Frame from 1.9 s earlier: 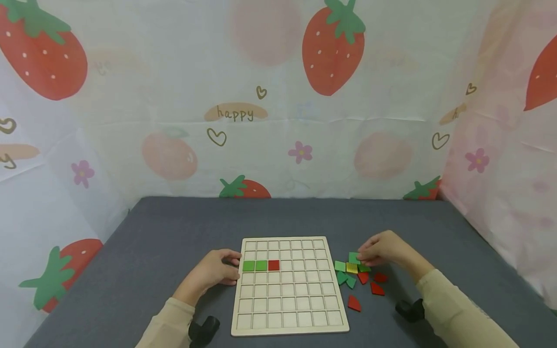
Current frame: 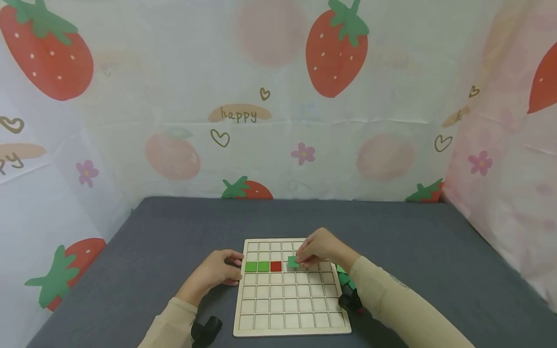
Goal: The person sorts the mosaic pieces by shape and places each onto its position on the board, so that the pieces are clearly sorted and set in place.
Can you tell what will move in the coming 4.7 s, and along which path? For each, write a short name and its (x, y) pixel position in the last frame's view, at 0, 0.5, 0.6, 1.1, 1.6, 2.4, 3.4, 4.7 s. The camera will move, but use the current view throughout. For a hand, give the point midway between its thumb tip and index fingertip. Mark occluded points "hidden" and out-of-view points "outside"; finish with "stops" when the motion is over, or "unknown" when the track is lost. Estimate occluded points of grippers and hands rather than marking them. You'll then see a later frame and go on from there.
right hand: (291, 252) (288, 254) (287, 254) (286, 256) (286, 257) (312, 245) (347, 248) (359, 259)

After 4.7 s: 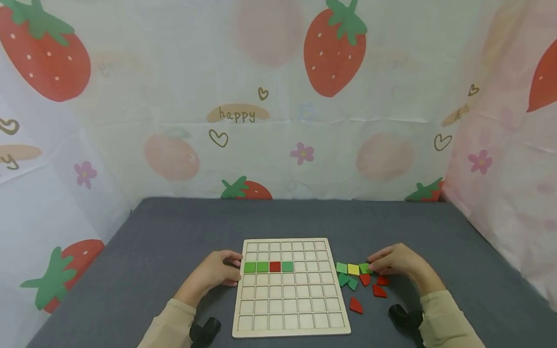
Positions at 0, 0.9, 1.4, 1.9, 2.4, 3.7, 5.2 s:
bright green square tile: (365, 269) (365, 270) (364, 270) (364, 270) (360, 263) (318, 261) (301, 265)
right hand: (358, 259) (359, 263) (360, 265) (359, 261) (352, 254) (314, 250) (298, 255)

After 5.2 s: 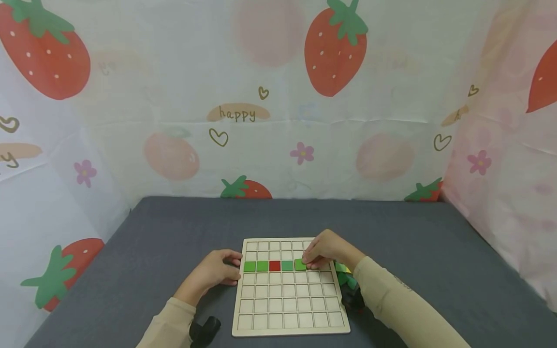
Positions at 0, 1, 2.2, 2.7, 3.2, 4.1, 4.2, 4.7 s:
right hand: (298, 254) (297, 256) (329, 246) (342, 250) (345, 257) (347, 263) (348, 264) (343, 265)

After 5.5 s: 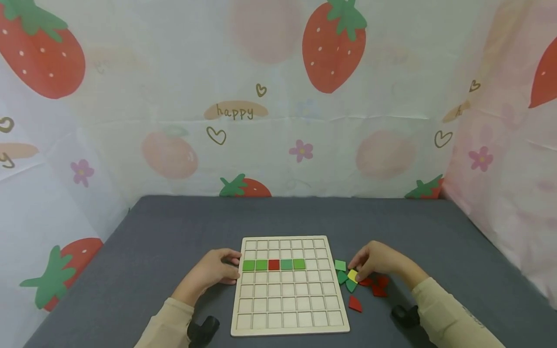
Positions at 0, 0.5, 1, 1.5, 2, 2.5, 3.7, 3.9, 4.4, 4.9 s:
yellow square tile: (352, 276) (354, 278) (346, 266) (329, 260) (316, 261) (312, 263) stops
right hand: (344, 269) (346, 267) (338, 256) (324, 250) (312, 250) (307, 252) (309, 248) (318, 245) (329, 249) (333, 253)

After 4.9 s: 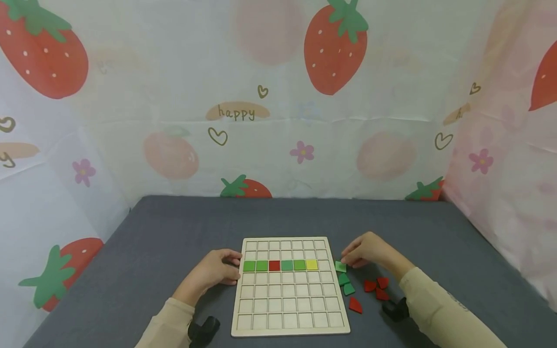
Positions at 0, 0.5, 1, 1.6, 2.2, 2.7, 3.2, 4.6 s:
light green square tile: (340, 266) (340, 266) (340, 268) (340, 269) (343, 263) (332, 261) (326, 263) (324, 264)
right hand: (334, 254) (335, 258) (334, 260) (335, 264) (336, 255) (326, 251) (322, 253) (318, 255)

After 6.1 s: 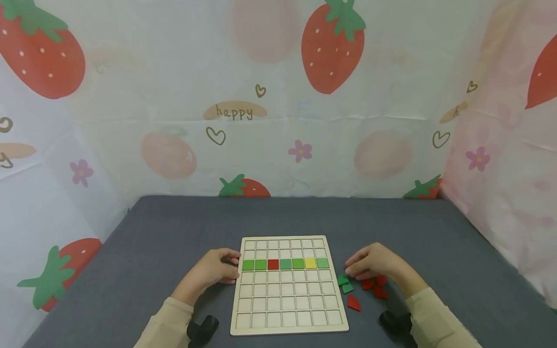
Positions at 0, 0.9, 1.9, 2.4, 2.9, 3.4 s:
right hand: (338, 264) (335, 271) (336, 273) (336, 274) (334, 275) (331, 276)

